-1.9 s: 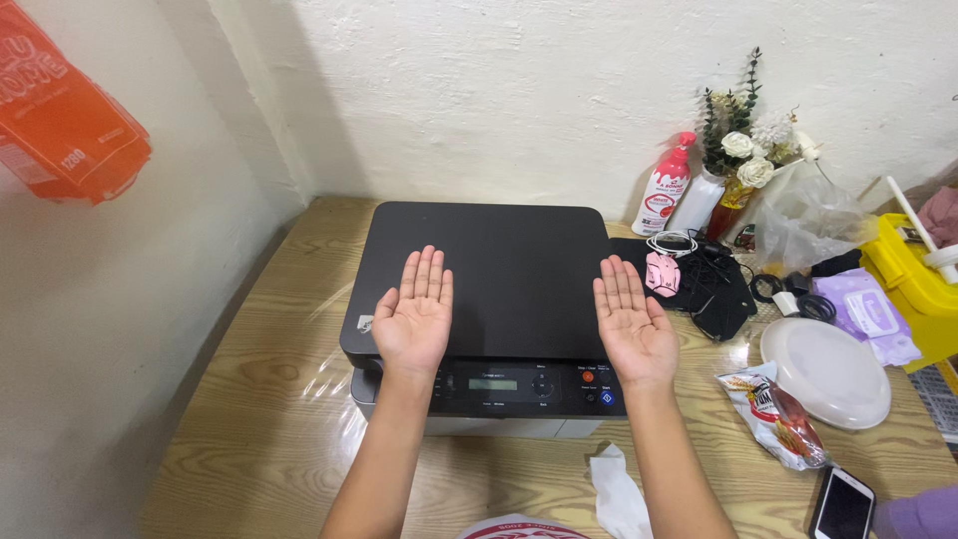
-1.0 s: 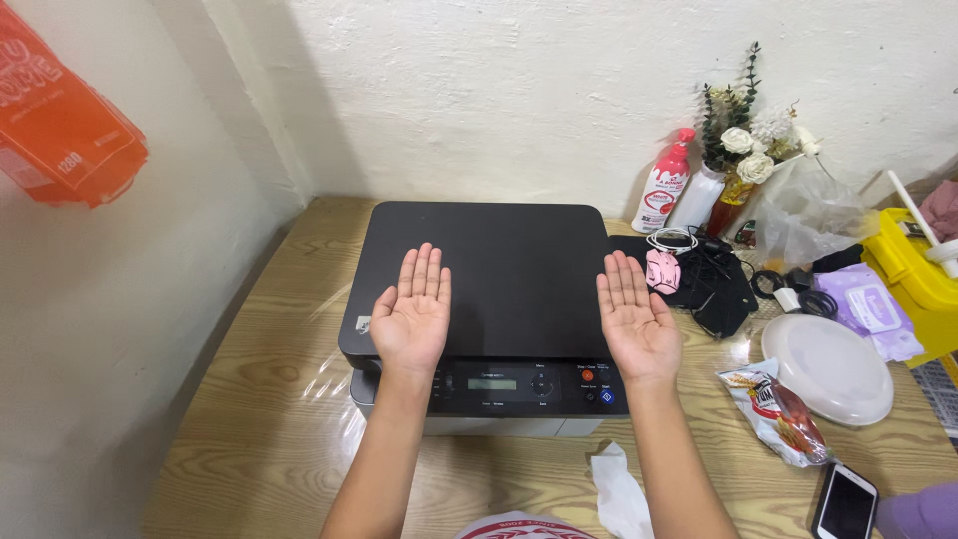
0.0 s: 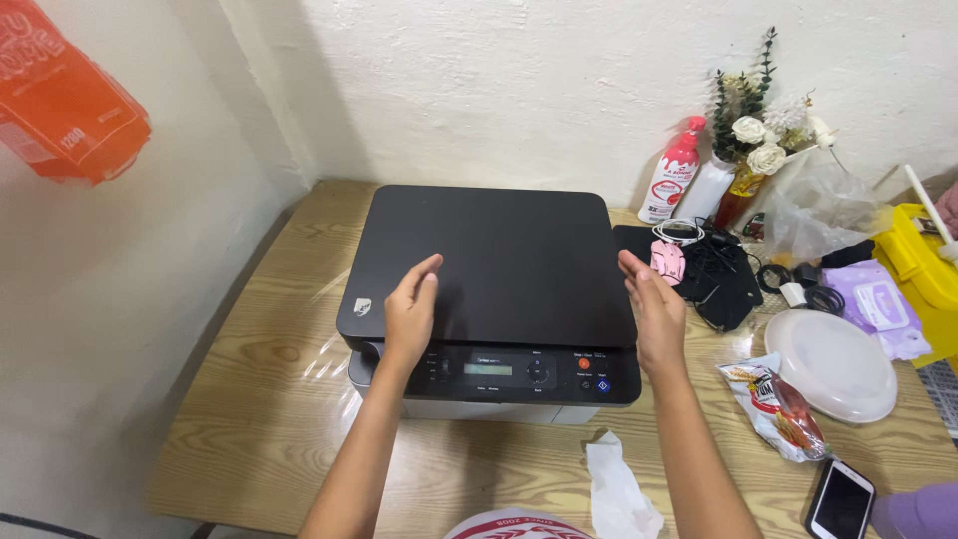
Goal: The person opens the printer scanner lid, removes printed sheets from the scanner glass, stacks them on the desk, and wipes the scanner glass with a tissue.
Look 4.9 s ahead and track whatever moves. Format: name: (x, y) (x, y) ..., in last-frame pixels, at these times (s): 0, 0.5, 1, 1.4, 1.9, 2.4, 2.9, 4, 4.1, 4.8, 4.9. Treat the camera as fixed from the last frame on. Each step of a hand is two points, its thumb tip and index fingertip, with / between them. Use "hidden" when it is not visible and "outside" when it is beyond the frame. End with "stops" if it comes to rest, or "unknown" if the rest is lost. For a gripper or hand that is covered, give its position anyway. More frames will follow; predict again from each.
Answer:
black scanner lid: (486, 264) (486, 264) (490, 260) (486, 264) (483, 266) (479, 262) (476, 240) (485, 149) (488, 144) (502, 110) (501, 111)
left hand: (430, 276)/(437, 257) (405, 286)/(400, 262) (372, 305)/(352, 279) (370, 315)/(337, 291) (365, 315)/(340, 296) (341, 304)/(332, 286) (319, 277)/(318, 254) (355, 170)/(320, 137) (363, 164)/(321, 129) (388, 147)/(334, 90) (387, 148)/(336, 92)
right hand: (643, 271)/(626, 256) (609, 299)/(619, 267) (602, 315)/(630, 280) (601, 321)/(634, 291) (576, 360)/(634, 296) (583, 346)/(642, 285) (593, 303)/(653, 253) (644, 139)/(668, 149) (649, 133)/(672, 144) (634, 142)/(654, 103) (627, 153)/(648, 118)

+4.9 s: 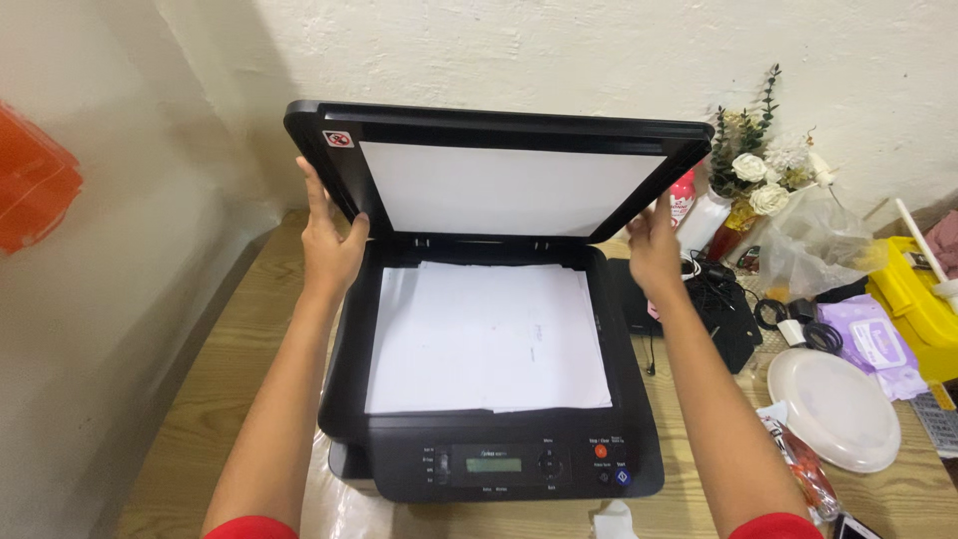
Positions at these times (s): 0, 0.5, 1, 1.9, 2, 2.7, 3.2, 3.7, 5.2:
black scanner lid: (498, 178) (502, 162) (493, 146) (480, 145) (481, 144) (489, 144) stops
left hand: (360, 219)/(293, 160) (370, 212)/(315, 158) (352, 228)/(339, 165) (344, 229)/(332, 174) (346, 223)/(335, 177) (354, 253)/(350, 228) (358, 316)/(358, 293) (393, 375)/(381, 345) (389, 368)/(388, 352)
right hand: (640, 221)/(664, 183) (616, 228)/(622, 203) (606, 216)/(612, 197) (601, 215)/(603, 200) (602, 215)/(602, 201) (600, 253)/(608, 237) (605, 322)/(614, 296) (568, 385)/(592, 351) (579, 391)/(594, 357)

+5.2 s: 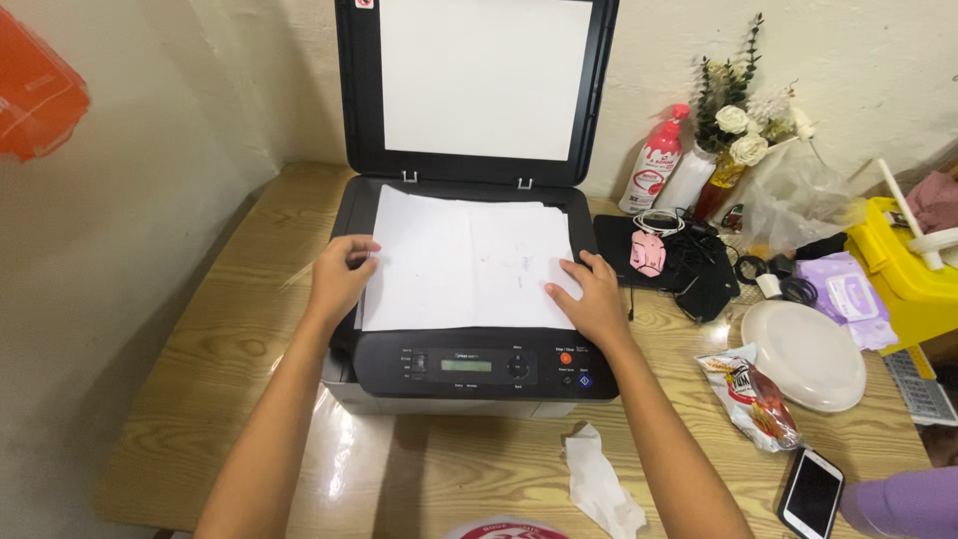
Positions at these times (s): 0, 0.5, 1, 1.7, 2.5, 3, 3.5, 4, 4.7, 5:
large creased white sheet: (470, 262) (472, 258) (484, 240) (486, 221) (407, 272) (239, 297) (197, 339) (253, 390) (243, 382) (243, 382)
left hand: (376, 262)/(375, 248) (382, 241)/(381, 234) (385, 227)/(385, 221) (385, 257)/(385, 250) (315, 278)/(326, 268) (170, 311)/(180, 296) (148, 367)/(147, 347) (212, 427)/(207, 406) (323, 258)/(324, 242) (417, 257)/(416, 240)
right hand: (548, 288)/(564, 262) (554, 286)/(571, 259) (586, 262)/(597, 246) (522, 280)/(526, 255) (454, 296)/(458, 286) (288, 316)/(304, 271) (264, 356)/(248, 321) (312, 405)/(297, 376) (347, 296)/(337, 274) (499, 275)/(502, 263)

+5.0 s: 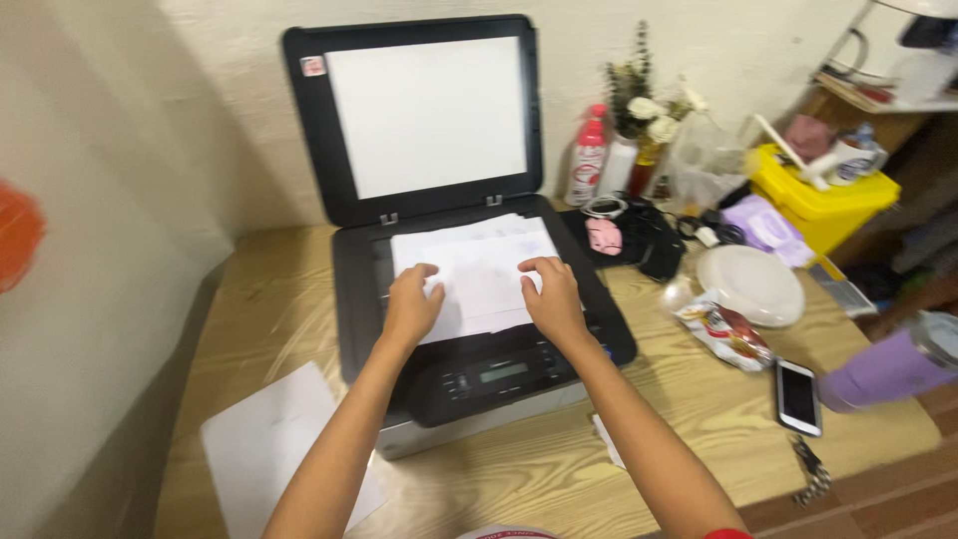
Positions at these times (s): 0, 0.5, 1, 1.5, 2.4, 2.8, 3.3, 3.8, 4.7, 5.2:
small white sheet with purple stamp: (486, 279) (495, 273) (498, 269) (523, 225) (459, 219) (395, 249) (273, 327) (266, 425) (301, 441) (301, 441)
left hand: (440, 284)/(433, 269) (458, 285)/(438, 259) (458, 279)/(435, 259) (464, 270)/(434, 256) (438, 262)/(435, 255) (371, 299)/(368, 289) (248, 384)/(238, 366) (234, 481)/(220, 457) (271, 435)/(257, 421) (400, 294)/(396, 281)
right hand: (522, 279)/(522, 268) (537, 293)/(560, 259) (550, 262)/(559, 254) (572, 242)/(573, 238) (527, 256)/(528, 250) (467, 297)/(466, 274) (349, 367)/(343, 347) (334, 465)/(324, 437) (325, 498)/(314, 467) (477, 291)/(476, 277)

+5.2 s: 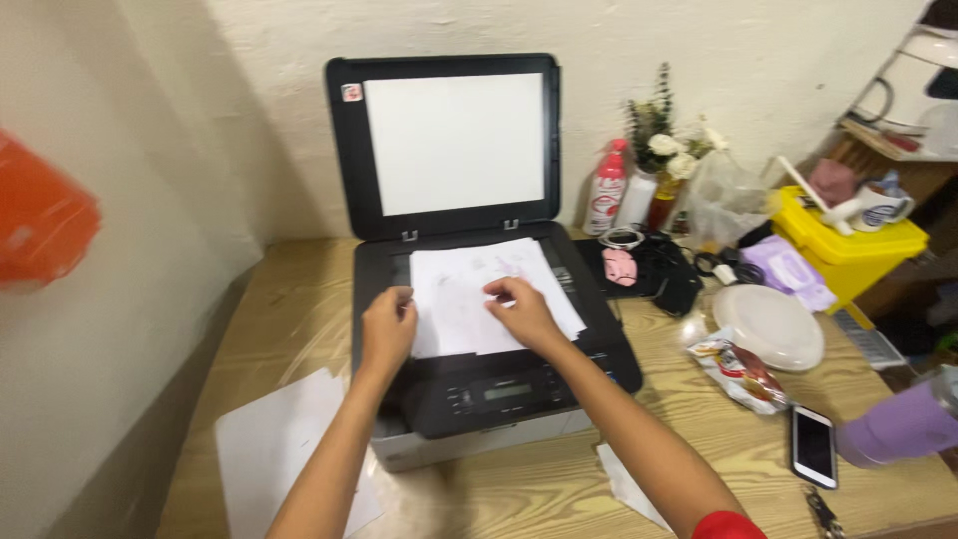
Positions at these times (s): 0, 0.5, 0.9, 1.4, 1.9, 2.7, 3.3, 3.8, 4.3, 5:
small sheet with pink scribbles: (521, 290) (529, 288) (527, 282) (482, 279) (404, 289) (256, 382) (283, 433) (297, 447) stops
left hand: (412, 304)/(409, 292) (502, 309)/(471, 277) (483, 287)/(472, 266) (439, 281)/(430, 268) (354, 315)/(345, 295) (221, 423)/(217, 403) (248, 468)/(252, 456) (286, 491)/(268, 474) (289, 384)/(275, 369) (439, 298)/(429, 288)
right hand: (485, 306)/(486, 292) (530, 313)/(553, 273) (536, 304)/(559, 260) (511, 275)/(511, 267) (440, 280)/(440, 275) (310, 368)/(297, 353) (331, 413)/(325, 414) (344, 444)/(338, 438) (303, 390)/(284, 370) (484, 307)/(507, 263)

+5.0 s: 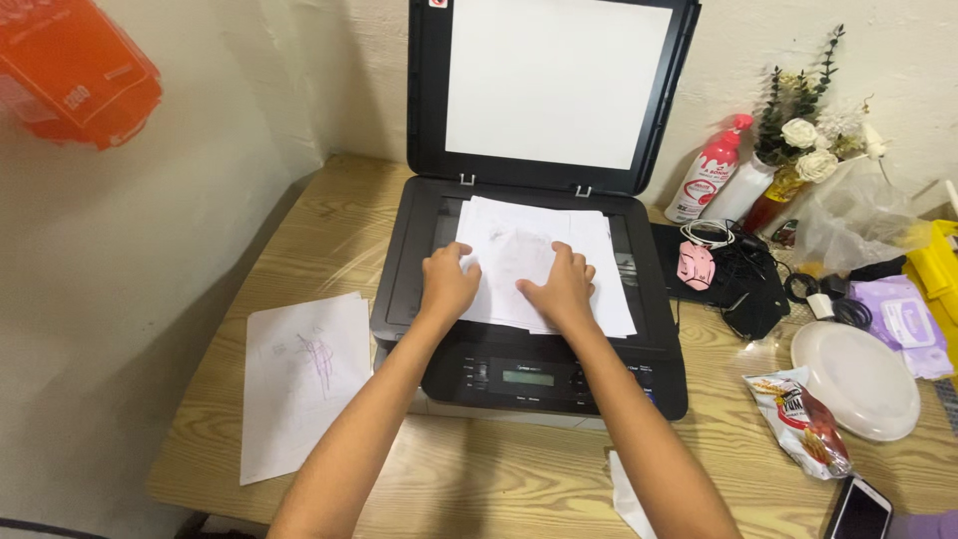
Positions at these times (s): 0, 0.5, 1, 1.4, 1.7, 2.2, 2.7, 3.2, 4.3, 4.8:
small sheet with pencil drawings: (512, 266) (511, 262) (530, 248) (509, 240) (402, 232) (276, 270) (280, 337) (302, 359) (291, 365) (291, 365)
left hand: (474, 265)/(466, 250) (473, 258)/(467, 245) (478, 256)/(475, 230) (449, 249)/(442, 227) (349, 251)/(336, 243) (240, 301)/(236, 285) (242, 376)/(245, 342) (278, 398)/(276, 376) (452, 268)/(447, 246) (460, 261)/(455, 240)
right hand: (519, 287)/(559, 245) (537, 262)/(568, 234) (570, 234)/(576, 232) (549, 233)/(554, 226) (438, 262)/(459, 221) (323, 292)/(318, 279) (327, 358)/(313, 337) (346, 378)/(338, 367) (486, 274)/(527, 247) (520, 278)/(556, 247)

